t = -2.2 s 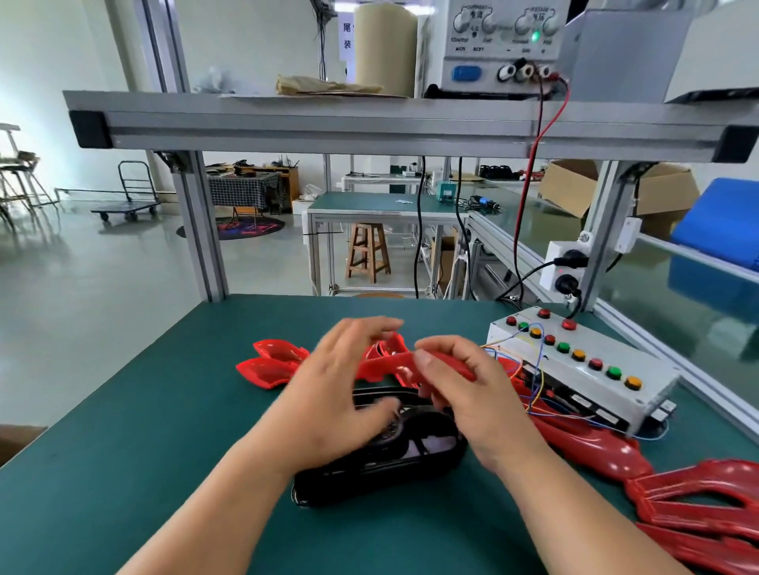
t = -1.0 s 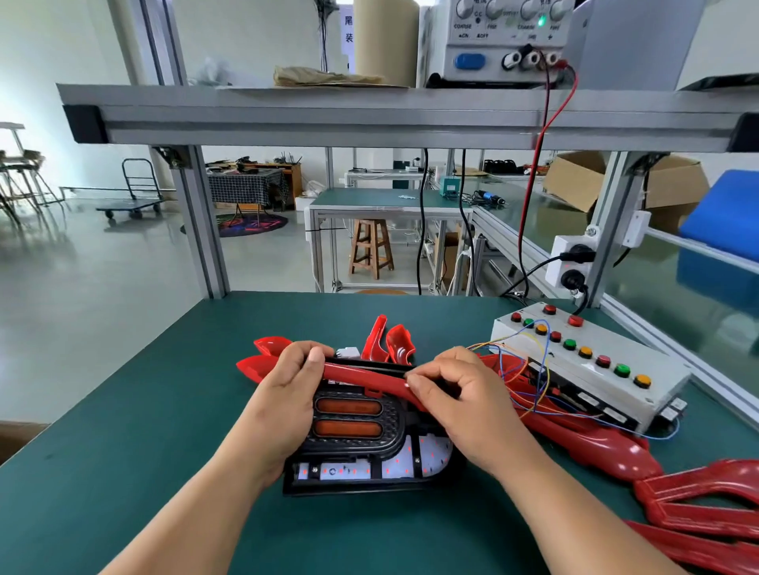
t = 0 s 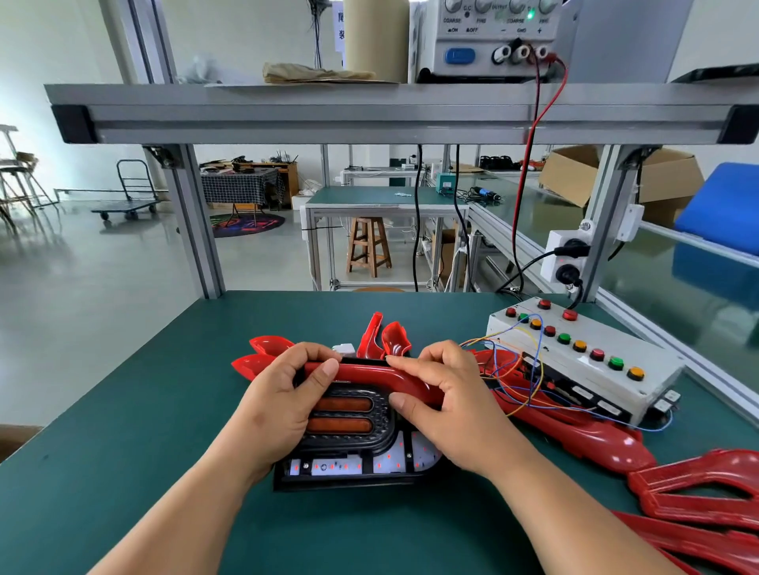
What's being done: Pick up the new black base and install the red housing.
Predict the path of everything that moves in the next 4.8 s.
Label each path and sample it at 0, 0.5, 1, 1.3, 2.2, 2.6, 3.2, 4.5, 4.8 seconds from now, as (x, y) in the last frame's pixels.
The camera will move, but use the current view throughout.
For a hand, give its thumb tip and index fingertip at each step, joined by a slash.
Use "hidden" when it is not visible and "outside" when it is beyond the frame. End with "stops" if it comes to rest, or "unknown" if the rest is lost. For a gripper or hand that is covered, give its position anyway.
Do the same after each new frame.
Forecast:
black taillight base with cord: (363, 427) (361, 428) (360, 431) (359, 427) (359, 422) (365, 417) (363, 405) stops
curved red housing piece: (584, 435) (584, 435) (584, 435) (584, 435) (584, 435) (584, 435) (584, 435) (556, 445) (626, 393)
left hand: (335, 363)/(341, 362) (328, 355)/(331, 367) (324, 354)/(335, 366) (327, 354)/(331, 354) (321, 351)/(325, 353) (321, 351)/(330, 337) (313, 341)/(333, 345) (307, 347)/(315, 336) (311, 350)/(307, 333)
right hand: (388, 396)/(382, 351) (413, 362)/(408, 388) (405, 361)/(397, 386) (406, 357)/(397, 374) (403, 387)/(394, 379) (411, 369)/(391, 380) (407, 364)/(403, 373) (551, 448)/(550, 443) (607, 407)/(605, 404)

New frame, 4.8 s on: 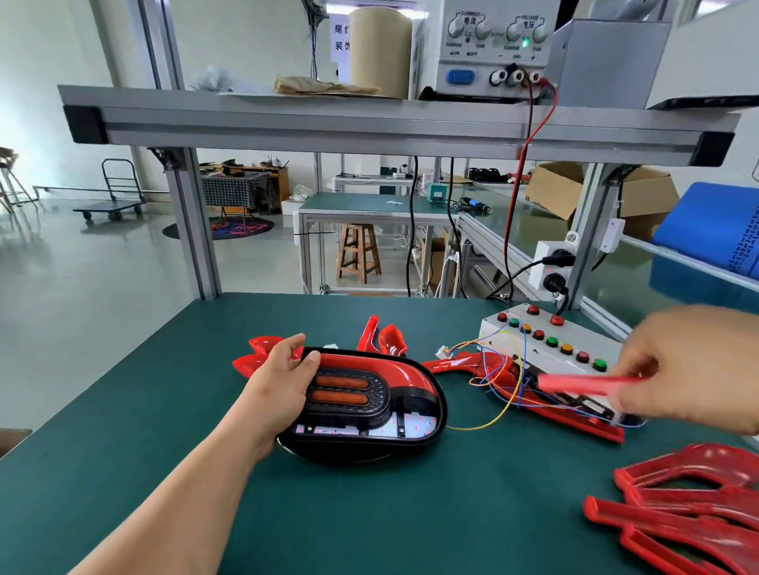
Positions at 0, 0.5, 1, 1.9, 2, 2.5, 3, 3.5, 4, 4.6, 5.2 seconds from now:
black taillight base with cord: (363, 401) (365, 414) (372, 405) (367, 402) (367, 402) (376, 361) (387, 359) (397, 352) (409, 350) (418, 339) (430, 326)
curved red housing piece: (379, 368) (380, 369) (381, 370) (381, 370) (381, 370) (396, 329) (404, 325) (414, 318) (426, 317) (439, 306) (452, 297)
curved red housing piece: (611, 387) (395, 370) (388, 417) (381, 422) (380, 422) (383, 395) (392, 393) (401, 386) (413, 387) (418, 375) (438, 354)
left hand: (313, 349)/(308, 333) (350, 365)/(370, 360) (348, 406)/(370, 401) (330, 406)/(351, 372) (328, 402)/(322, 360) (321, 377)/(326, 309) (325, 382)/(335, 315) (335, 379)/(338, 311) (346, 385)/(349, 326) (339, 359)/(363, 352) (334, 367)/(315, 372)
right hand: (593, 401)/(591, 399) (415, 360)/(409, 347) (425, 376)/(435, 424) (418, 389)/(433, 422) (417, 391)/(432, 421) (430, 378)/(418, 375) (445, 372)/(433, 361) (451, 366)/(444, 354) (453, 367)/(445, 342) (463, 358)/(457, 332) (502, 330)/(471, 334)

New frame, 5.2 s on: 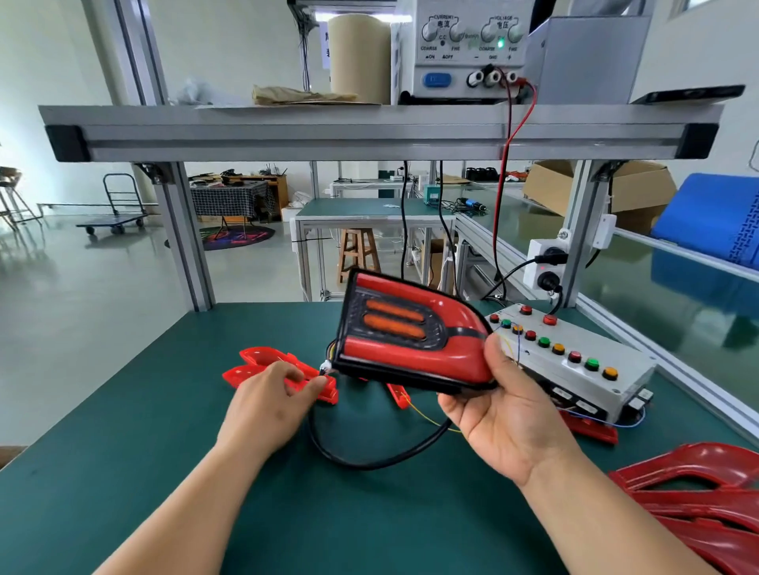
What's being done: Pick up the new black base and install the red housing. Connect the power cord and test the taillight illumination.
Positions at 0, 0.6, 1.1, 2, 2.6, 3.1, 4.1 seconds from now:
black taillight base with cord: (412, 332) (358, 425) stops
curved red housing piece: (433, 302) (368, 376) (367, 387) stops
curved red housing piece: (415, 362) (374, 451) (368, 446) (366, 426) stops
white test connector with colored wires: (437, 357) (437, 357) (437, 357) (433, 359) (383, 339) (386, 336) (383, 344)
left hand: (323, 375)/(304, 381) (204, 313)/(198, 293) (360, 316)/(371, 315) (354, 336)/(369, 324) (355, 336)/(367, 330) (355, 334)/(365, 328) (366, 345)/(380, 332)
right hand: (485, 334)/(455, 339) (407, 399)/(400, 398) (407, 389)/(466, 427) (456, 346)/(456, 344) (401, 333)/(404, 348) stops

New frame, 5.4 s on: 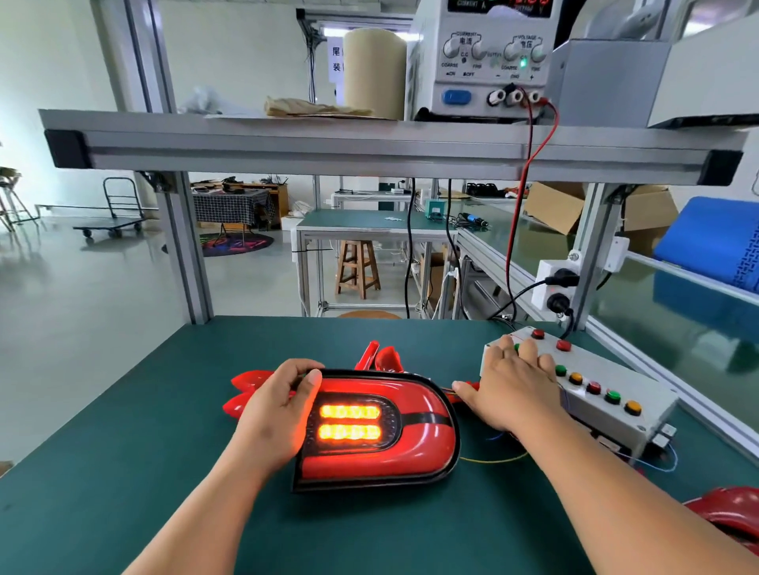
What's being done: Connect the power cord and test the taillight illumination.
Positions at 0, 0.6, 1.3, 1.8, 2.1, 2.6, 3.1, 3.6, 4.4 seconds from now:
right hand: (452, 374)/(490, 349) (453, 374)/(488, 348) (461, 378)/(509, 351) (458, 377)/(505, 357) (464, 366)/(517, 338) (494, 394)/(556, 375) (493, 396)/(556, 376) (489, 396)/(546, 368) (462, 387)/(520, 349)

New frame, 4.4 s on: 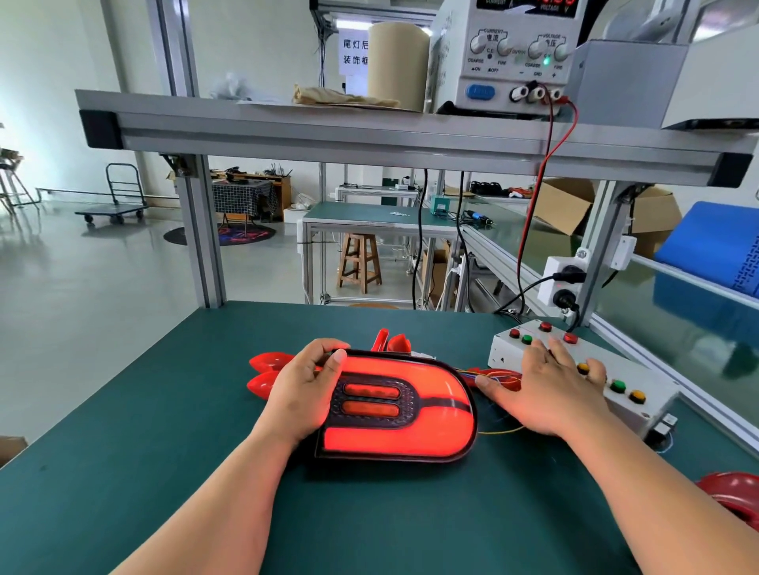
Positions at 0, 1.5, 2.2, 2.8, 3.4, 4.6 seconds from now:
black taillight base with cord: (396, 407) (395, 407) (396, 408) (396, 407) (396, 407) (382, 427)
curved red housing piece: (412, 372) (412, 373) (413, 373) (412, 372) (412, 372) (403, 390)
curved red housing piece: (404, 441) (404, 441) (405, 441) (404, 441) (405, 440) (395, 456)
left hand: (338, 351)/(349, 351) (340, 350)/(348, 351) (339, 350)/(348, 349) (336, 350)/(348, 349) (336, 349)/(347, 348) (328, 369)/(341, 374)
right hand: (474, 372)/(529, 340) (468, 361)/(515, 328) (460, 365)/(504, 330) (459, 369)/(506, 331) (457, 368)/(505, 330) (478, 383)/(467, 359)

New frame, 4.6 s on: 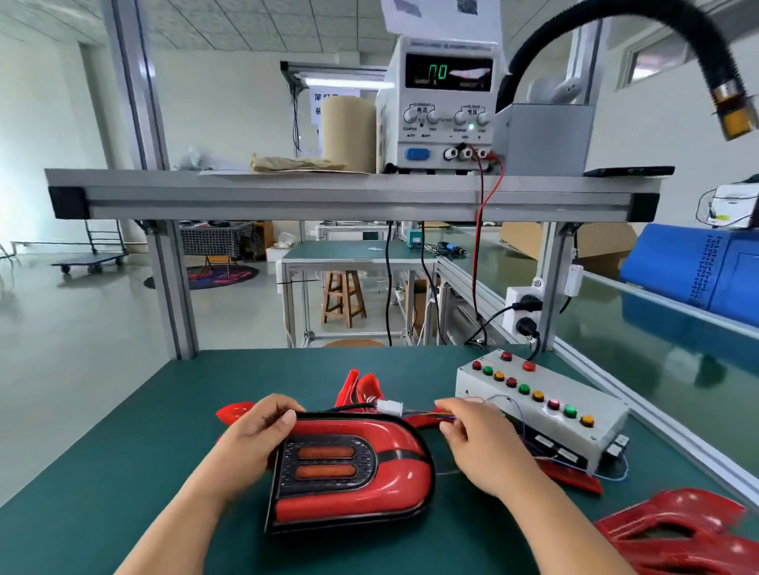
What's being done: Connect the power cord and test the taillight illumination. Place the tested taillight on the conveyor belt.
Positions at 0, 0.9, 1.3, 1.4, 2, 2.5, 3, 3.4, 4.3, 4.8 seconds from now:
black taillight base with cord: (351, 471) (342, 474) (342, 474) (342, 474) (342, 474) (337, 471) (333, 475) (330, 481) (330, 469) (367, 357)
curved red housing piece: (368, 432) (363, 440) (363, 440) (363, 440) (363, 440) (350, 437) (342, 431) (342, 434) (346, 423) (400, 329)
curved red housing piece: (364, 500) (354, 480) (354, 480) (354, 480) (354, 480) (349, 477) (345, 504) (344, 514) (332, 517) (346, 386)
white test connector with colored wires: (391, 408) (396, 412) (403, 399) (404, 394) (410, 400) (418, 446) stops
left hand: (292, 416)/(304, 421) (358, 391)/(368, 388) (413, 409)/(416, 398) (412, 403)/(404, 404) (398, 394)/(399, 382) (240, 366)/(233, 358) (289, 382)/(301, 373) (287, 362)/(303, 376) (325, 427)/(332, 399) (279, 399)/(303, 417)
right hand: (440, 418)/(430, 395) (397, 422)/(405, 404) (410, 397)/(415, 398) (410, 393)/(413, 395) (413, 391)/(414, 396) (374, 408)/(412, 448) (357, 434)/(381, 445) (361, 444)/(375, 434) (344, 443)/(347, 386) (390, 351)/(398, 344)

